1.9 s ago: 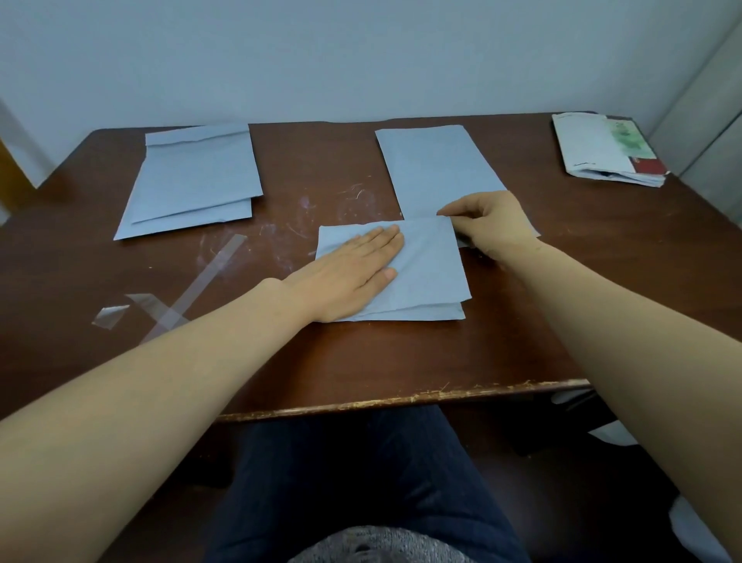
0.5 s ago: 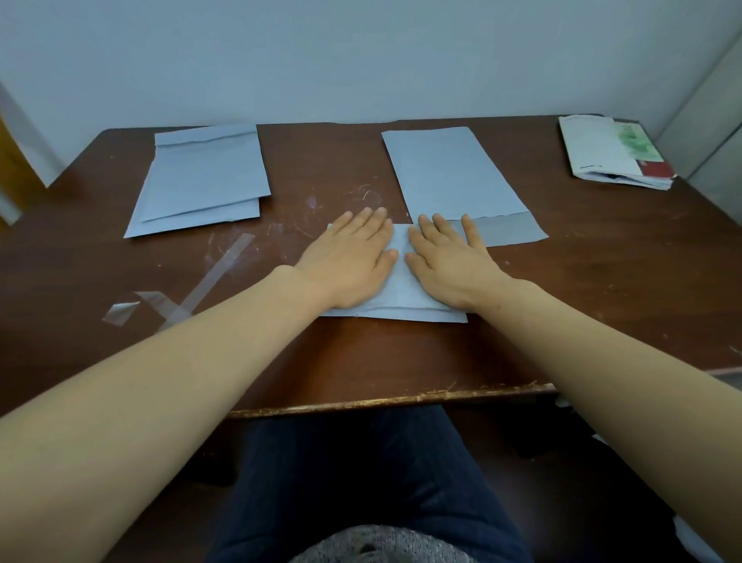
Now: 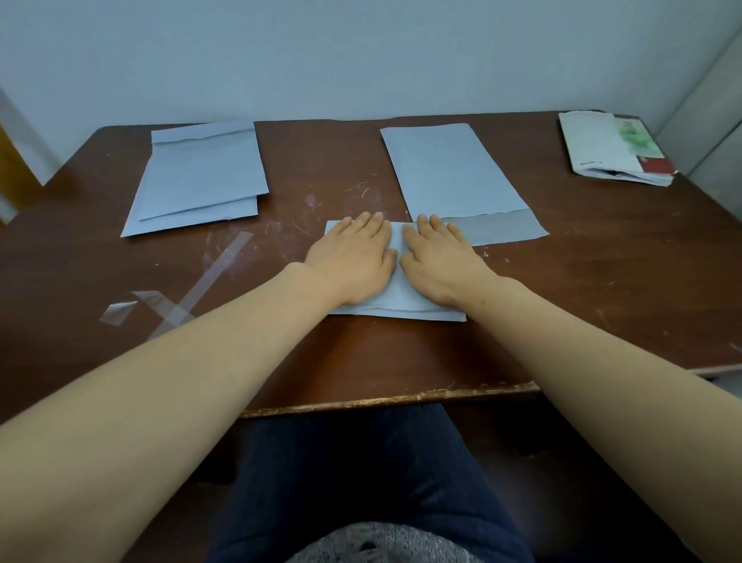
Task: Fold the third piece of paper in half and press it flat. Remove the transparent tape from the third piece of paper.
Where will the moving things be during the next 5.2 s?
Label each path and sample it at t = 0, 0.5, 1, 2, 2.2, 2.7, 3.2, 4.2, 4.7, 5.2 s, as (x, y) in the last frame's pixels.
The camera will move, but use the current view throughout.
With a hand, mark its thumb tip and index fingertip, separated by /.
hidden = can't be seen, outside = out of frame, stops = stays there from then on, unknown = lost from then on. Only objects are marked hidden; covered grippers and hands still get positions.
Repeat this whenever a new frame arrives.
left hand: (391, 244)/(385, 213) (386, 249)/(378, 217) (373, 254)/(349, 218) (378, 254)/(348, 220) (395, 252)/(382, 219) (399, 267)/(417, 229) (439, 282)/(430, 258) (428, 210)/(425, 203) (447, 202)/(432, 199) (424, 202)/(431, 208)
right hand: (407, 249)/(409, 221) (399, 250)/(410, 222) (397, 252)/(423, 219) (431, 250)/(437, 221) (413, 256)/(416, 225) (484, 321)/(437, 261) (450, 262)/(446, 259) (447, 220)/(443, 214) (441, 230)/(436, 211) (431, 213)/(427, 208)

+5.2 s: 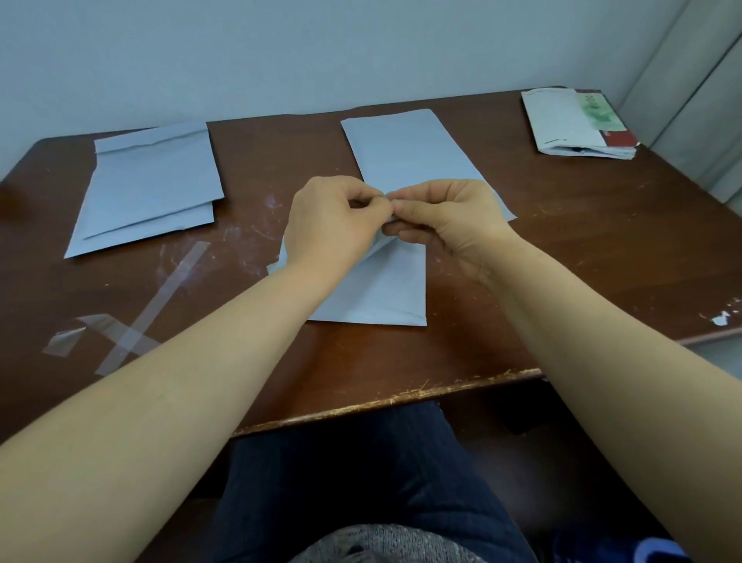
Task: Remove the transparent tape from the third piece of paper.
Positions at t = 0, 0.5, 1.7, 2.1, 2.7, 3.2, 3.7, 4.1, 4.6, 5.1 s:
pale blue paper envelope: (364, 272) (364, 264) (340, 246) (337, 250) (338, 267) (340, 265) (344, 229) (351, 220) (360, 228) (363, 238)
transparent tape strip: hidden (362, 188) (203, 236) (190, 252) (216, 259) stops
left hand: (382, 196)/(391, 201) (352, 182)/(361, 184) (84, 243)/(97, 225) (84, 209)/(83, 195) (278, 238)/(274, 248) (278, 236)/(273, 224) (280, 150)/(287, 135) (299, 110)/(298, 107) (311, 130)/(311, 116) (314, 152)/(317, 144)
right hand: (390, 206)/(386, 202) (382, 190)/(388, 179) (397, 180)/(399, 179) (407, 188)/(407, 186) (430, 237)/(411, 235) (405, 237)/(413, 223) (422, 129)/(427, 121) (414, 95)/(415, 101) (403, 136)/(407, 127) (404, 155)/(402, 143)

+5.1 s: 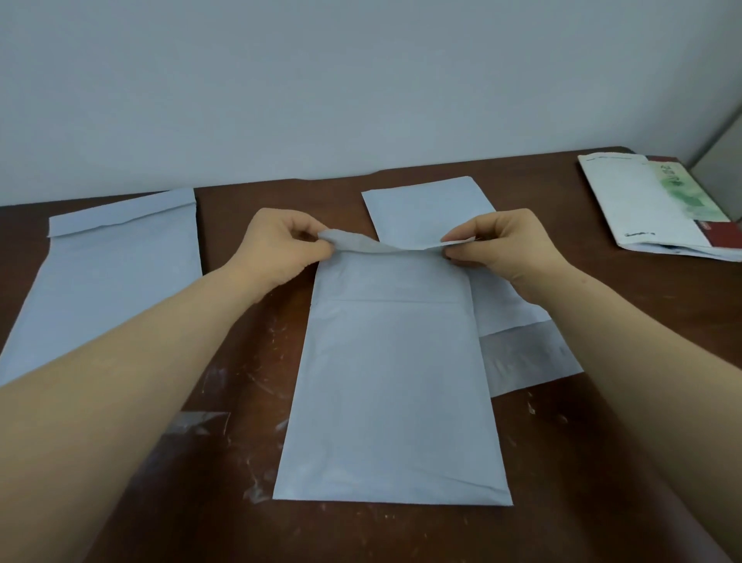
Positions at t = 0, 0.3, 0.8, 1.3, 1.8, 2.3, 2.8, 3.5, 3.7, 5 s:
pale blue paper envelope: (393, 368) (393, 372) (393, 372) (393, 371) (396, 371) (396, 372) (398, 373) (399, 367) (399, 368) (156, 258)
left hand: (330, 248)/(335, 242) (323, 258)/(333, 253) (318, 267)/(333, 263) (314, 265)/(330, 271) (384, 300)/(382, 259) (388, 298)/(392, 261) (382, 304)/(386, 268) (367, 277)/(347, 241) (385, 295)/(377, 255) (133, 247)/(123, 220)
right hand: (449, 254)/(448, 242) (455, 259)/(442, 245) (466, 264)/(438, 261) (498, 267)/(446, 268) (395, 302)/(400, 265) (402, 301)/(406, 267) (407, 305)/(402, 282) (425, 276)/(441, 245) (405, 298)/(404, 261) (302, 260)/(306, 244)

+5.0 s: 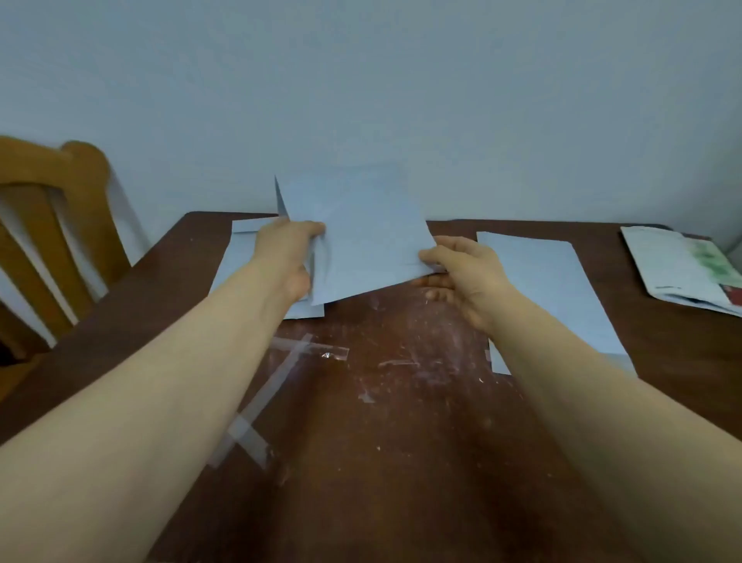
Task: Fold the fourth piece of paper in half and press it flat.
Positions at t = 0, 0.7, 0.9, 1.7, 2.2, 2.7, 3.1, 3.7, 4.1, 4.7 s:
pale blue paper envelope: (357, 232) (297, 257) (282, 245) (291, 259) stops
pale blue paper envelope: (550, 296) (550, 296) (550, 296) (536, 352) (530, 345) (523, 339) (526, 359) (534, 368) (531, 383) (530, 394)
left hand: (327, 232)/(325, 217) (264, 254)/(238, 232) (331, 250)/(315, 222) (465, 355)/(476, 328) (484, 347)/(477, 319) (496, 358)/(493, 339) (468, 329)/(456, 328) (479, 332)/(467, 322) (462, 335)/(466, 311) (438, 336)/(459, 329)
right hand: (420, 252)/(421, 245) (388, 261)/(386, 243) (448, 289)/(451, 269) (558, 357)/(568, 328) (527, 336)/(515, 319) (552, 338)/(576, 323) (562, 333)/(591, 314) (554, 316)/(556, 300) (570, 334)/(555, 319) (551, 337)/(536, 333)

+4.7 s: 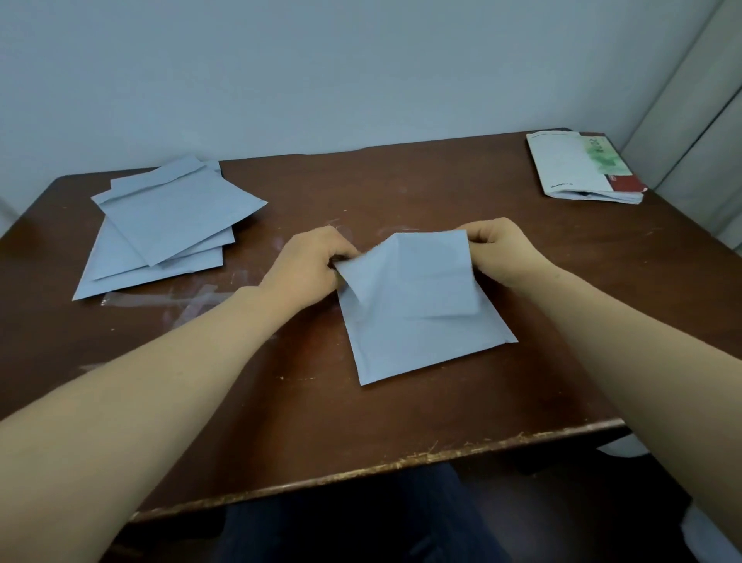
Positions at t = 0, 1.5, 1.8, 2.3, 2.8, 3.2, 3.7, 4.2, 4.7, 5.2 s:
pale blue paper envelope: (417, 300) (409, 309) (408, 308) (409, 312) (403, 301) (400, 303) (408, 304) (400, 306) (399, 309) (393, 310)
left hand: (341, 264)/(362, 253) (332, 268)/(352, 261) (326, 268)/(353, 264) (428, 330)/(406, 256) (402, 358)/(394, 250) (422, 296)/(409, 260) (412, 295)/(397, 254) (394, 286)/(376, 250) (393, 285)/(377, 252) (389, 293)/(348, 255)
right hand: (449, 246)/(435, 245) (474, 314)/(453, 310) (476, 326)/(449, 316) (476, 333)/(456, 324) (456, 317)/(443, 313) (454, 319)/(441, 318) (451, 254)/(439, 271) (400, 276)/(399, 247) (401, 277)/(399, 249) (417, 272)/(429, 244)

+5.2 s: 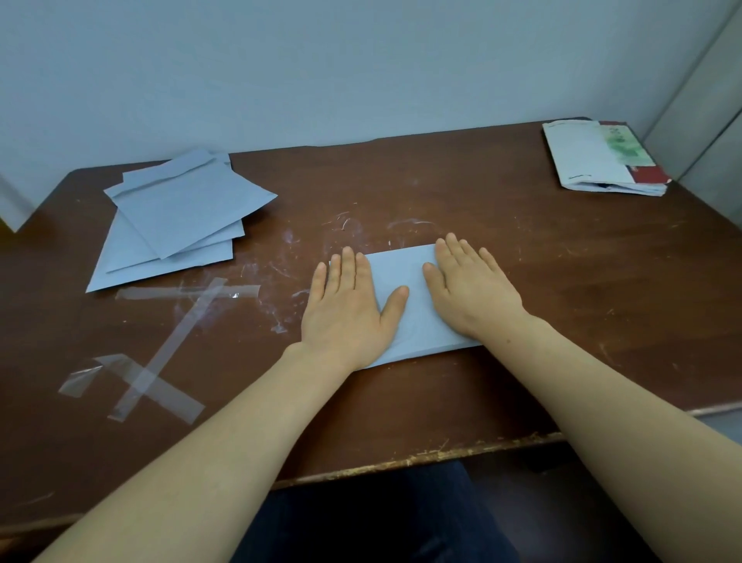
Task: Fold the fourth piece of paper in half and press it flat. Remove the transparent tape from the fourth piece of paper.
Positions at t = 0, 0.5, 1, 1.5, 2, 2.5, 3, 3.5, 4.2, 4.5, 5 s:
left hand: (399, 288)/(358, 249) (411, 279)/(392, 243) (401, 281)/(374, 246) (394, 291)/(349, 254) (444, 357)/(428, 273) (401, 326)/(417, 292) (348, 261)/(356, 262) (333, 250)/(334, 261) (421, 231)/(427, 212) (453, 247)/(445, 232) (434, 229)/(436, 234)
right hand: (428, 266)/(440, 237) (431, 266)/(443, 236) (426, 271)/(432, 242) (428, 273)/(446, 241) (480, 356)/(443, 284) (454, 315)/(438, 312) (452, 268)/(448, 268) (451, 268)/(458, 259) (451, 260)/(455, 239) (452, 260)/(465, 218) (447, 263)/(454, 234)

